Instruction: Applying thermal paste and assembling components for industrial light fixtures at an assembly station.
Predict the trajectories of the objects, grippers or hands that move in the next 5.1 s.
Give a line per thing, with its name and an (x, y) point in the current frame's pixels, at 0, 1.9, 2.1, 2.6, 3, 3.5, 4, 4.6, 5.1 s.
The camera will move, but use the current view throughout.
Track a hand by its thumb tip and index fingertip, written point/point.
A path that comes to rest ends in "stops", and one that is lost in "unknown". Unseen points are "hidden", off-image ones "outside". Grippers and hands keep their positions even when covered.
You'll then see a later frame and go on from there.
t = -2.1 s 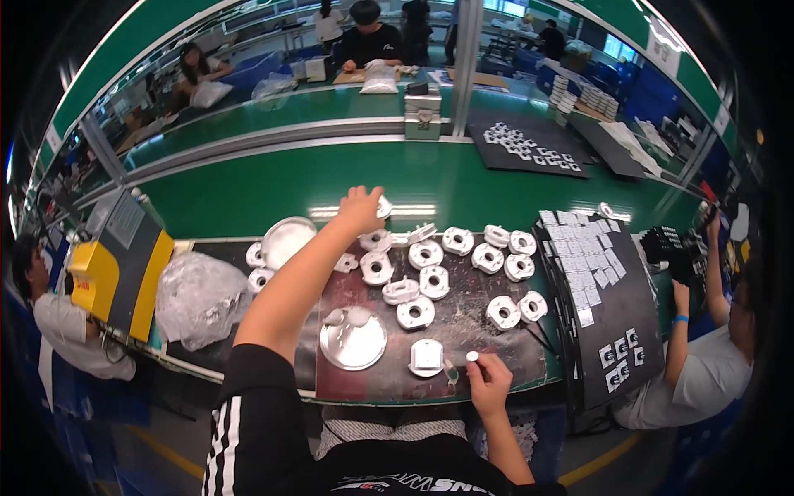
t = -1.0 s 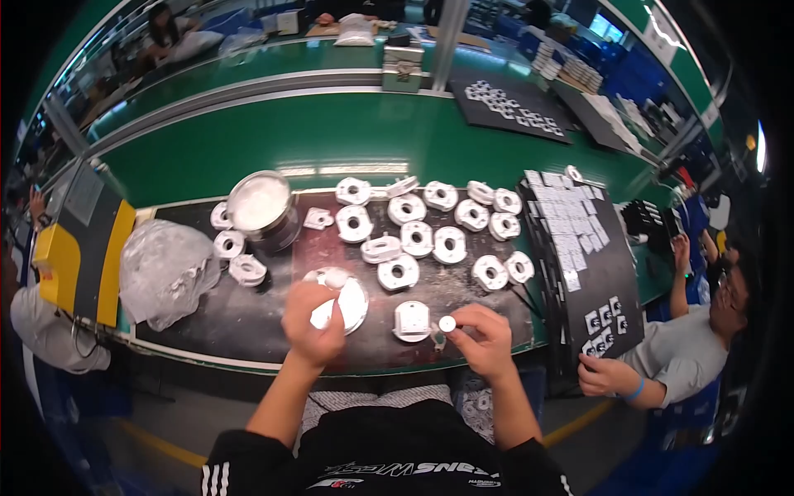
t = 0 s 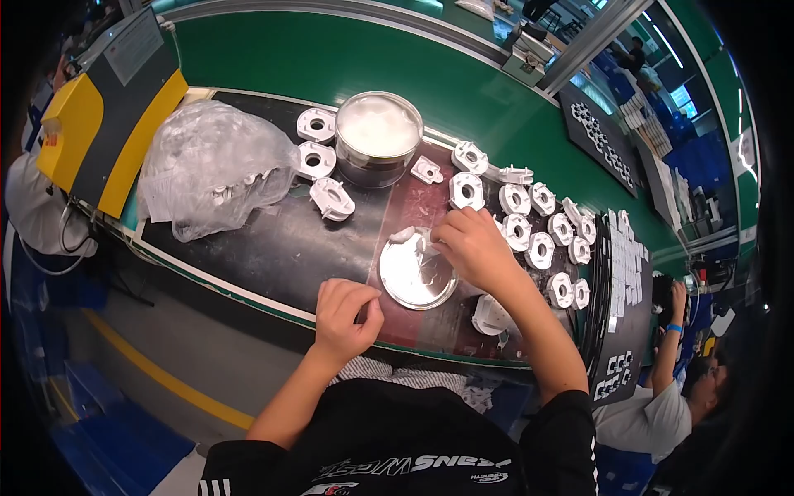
white housing with square plate: (491, 316) (491, 316) (491, 316) (491, 316) (491, 316) (491, 312) (488, 311) (488, 309) (483, 332)
small white round-headed pin: (428, 243) (496, 315) (504, 330) (503, 341) (505, 339) (516, 294) (508, 291) (505, 293) (502, 313)
left hand: (373, 301)/(375, 295) (462, 341)/(466, 313) (491, 349)/(494, 326) (489, 345)/(497, 332) (489, 345)/(495, 338) (488, 339)/(489, 291) (482, 335)/(483, 293) (482, 333)/(483, 292) (479, 352)/(479, 313)
right hand: (440, 249)/(439, 241) (495, 321)/(484, 314) (497, 340)/(491, 328) (497, 351)/(492, 337) (514, 338)/(501, 344) (522, 292)/(517, 301) (512, 287)/(508, 298) (510, 290)/(506, 298) (506, 309)/(503, 318)

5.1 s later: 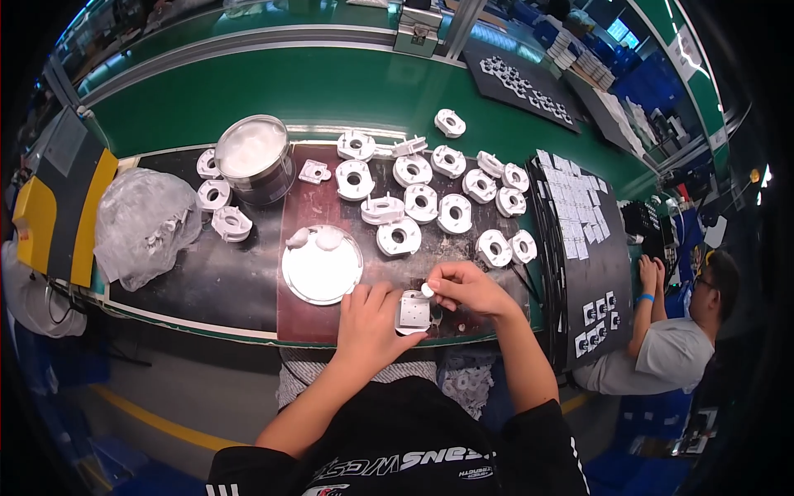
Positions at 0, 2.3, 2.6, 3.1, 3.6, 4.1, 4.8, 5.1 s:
white housing with square plate: (413, 312) hidden (407, 319) (407, 318) (407, 320) (407, 321) (412, 329) (414, 325)
small white round-headed pin: (427, 289) (424, 299) (419, 296) (424, 298) (425, 300) (417, 302) (426, 309) (431, 299)
right hand: (429, 283)/(431, 294) (423, 295)/(430, 302) (420, 292)/(426, 303) (423, 294)/(429, 300) (423, 296)/(430, 301) (417, 299)/(425, 301) (445, 287)/(440, 287) (460, 291)/(455, 294)

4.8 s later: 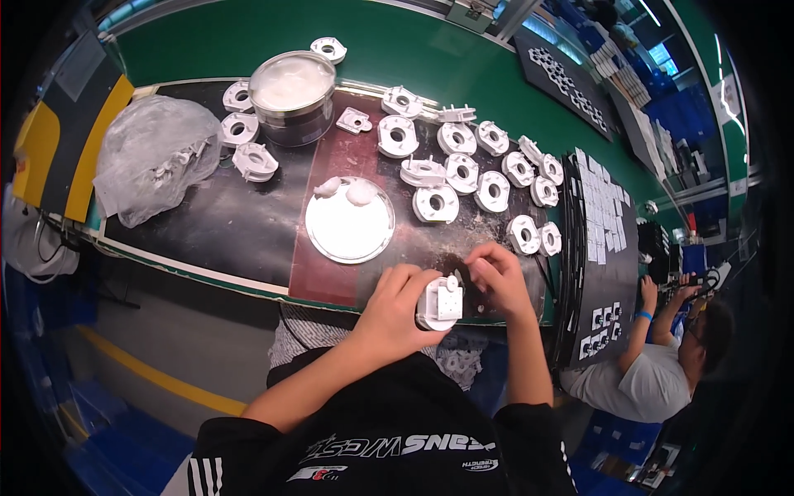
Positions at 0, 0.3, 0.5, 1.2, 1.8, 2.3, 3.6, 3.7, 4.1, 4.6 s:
white housing with square plate: (440, 303) (451, 299) (429, 284) (215, 33) (202, 32) stops
small white round-headed pin: (452, 283) (466, 274) (441, 251) (227, 42) hidden hidden hidden hidden hidden hidden
white round plastic housing: (328, 50) (328, 50) (328, 50) (328, 50) (328, 50) (278, 1) (440, 285) (436, 280) (431, 279) (445, 275)
square plate with black ring: (597, 319) (597, 319) (597, 319) (597, 319) (597, 319) (597, 319) (597, 319) (597, 319) (590, 321) (508, 326)
left hand: (442, 325)/(439, 274) (454, 327)/(452, 262) (437, 315)/(422, 238) (233, 73)/(221, 49) (239, 58)/(234, 16) (277, 53)/(285, 10) (435, 308)/(437, 255) (430, 305)/(431, 253) (423, 303)/(427, 249) (458, 351)/(465, 290)
right hand: (472, 263)/(465, 263) (484, 271)/(478, 272) (482, 270)/(478, 272) (476, 281)/(477, 285) (473, 291)/(474, 292) (469, 284)/(470, 290) (519, 296)/(521, 291) (551, 308)/(555, 304) (582, 327)/(596, 319) (499, 342)/(512, 318)

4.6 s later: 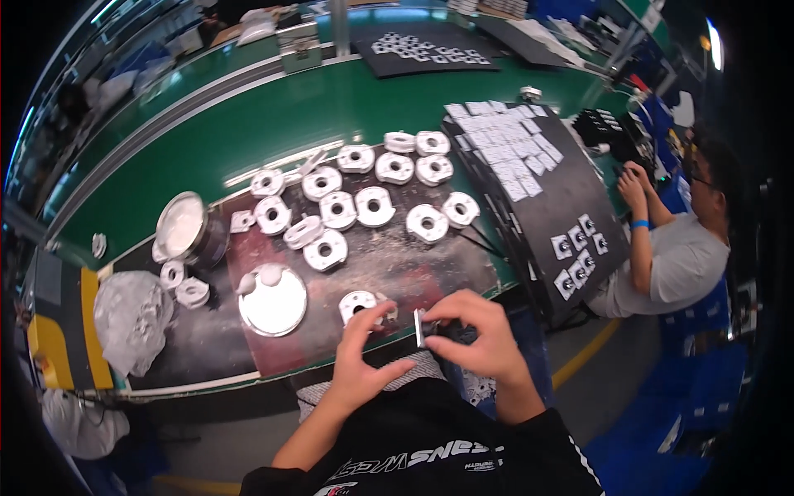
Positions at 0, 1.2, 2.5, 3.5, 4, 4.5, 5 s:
square plate with black ring: (419, 327) (366, 311) (358, 311) (370, 296) (369, 290) (350, 299) (350, 299)
small white round-headed pin: hidden hidden hidden hidden hidden (200, 334) (294, 339)
left hand: (410, 363)/(383, 310) (357, 329)/(354, 308) (357, 333)/(363, 315) (245, 356)/(237, 347) (156, 322)/(151, 313) (195, 344)/(192, 345) (295, 355)/(292, 348)
right hand: (431, 341)/(429, 315) (388, 322)/(385, 296) (365, 338)/(361, 291) (380, 324)/(364, 278) (377, 316)/(365, 272) (360, 324)/(352, 286) (299, 343)/(290, 333)

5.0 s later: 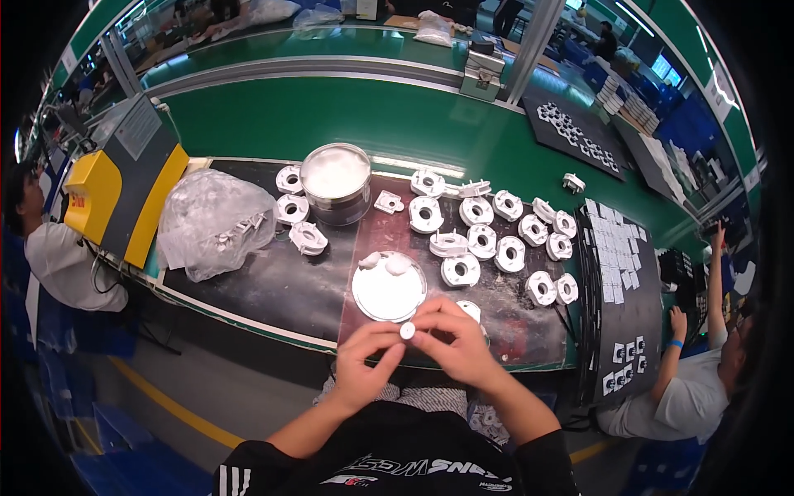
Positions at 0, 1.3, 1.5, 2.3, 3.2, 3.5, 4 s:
small white round-headed pin: (407, 330) (409, 260) (435, 261) (453, 334) (477, 295) (478, 296) (474, 310)
left hand: (395, 344)/(397, 337) (336, 301)/(334, 296) (335, 301)/(333, 296) (442, 351)/(447, 347) (466, 339)/(455, 292) (465, 338)/(457, 292) (464, 345)/(457, 299)
right hand: (413, 336)/(409, 323) (419, 265)/(415, 258) (435, 272)/(430, 266) (461, 346)/(450, 326) (478, 292)/(475, 290) (478, 291)/(475, 290) (475, 304)/(472, 303)

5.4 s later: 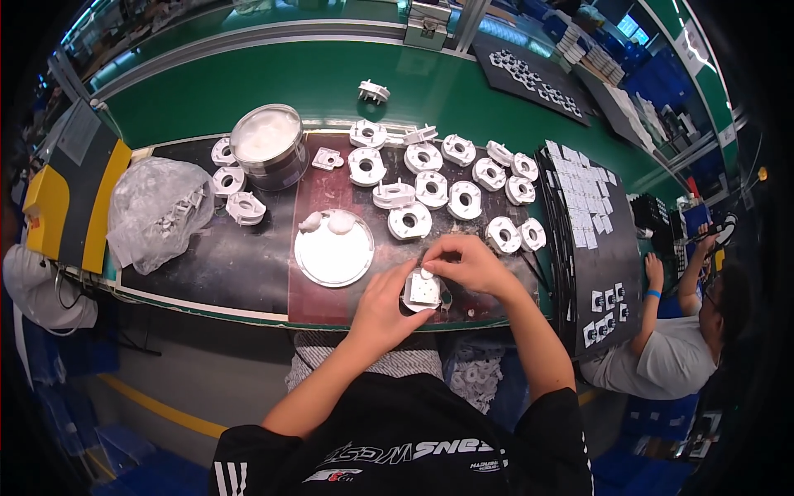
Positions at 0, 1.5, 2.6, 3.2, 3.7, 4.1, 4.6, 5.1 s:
white round plastic housing: (422, 290) (233, 113) (232, 97) stops
square plate with black ring: (423, 289) (233, 110) (235, 93) stops
small white round-headed pin: (427, 273) (235, 99) (236, 73) hidden hidden hidden hidden hidden
white round plastic housing: (372, 92) (372, 92) (354, 137) (406, 279) (426, 270) (426, 270) (424, 270) (419, 273)
square plate with black ring: (591, 334) (591, 334) (591, 334) (591, 334) (529, 335) (436, 327) (422, 273) (420, 272)
left hand: (427, 310)/(412, 260) (238, 122)/(220, 92) (350, 134)/(355, 116) (411, 273)/(420, 288) (461, 362)/(478, 316) (433, 349)/(436, 316) (409, 289)/(422, 266) (404, 286)/(416, 271)
right hand: (427, 268)/(425, 266) (461, 302)/(460, 301) (449, 303)/(452, 303) (584, 340)/(592, 336) (527, 349)/(536, 332) (436, 343)/(439, 318) (410, 299)/(437, 249) (409, 296)/(428, 252)

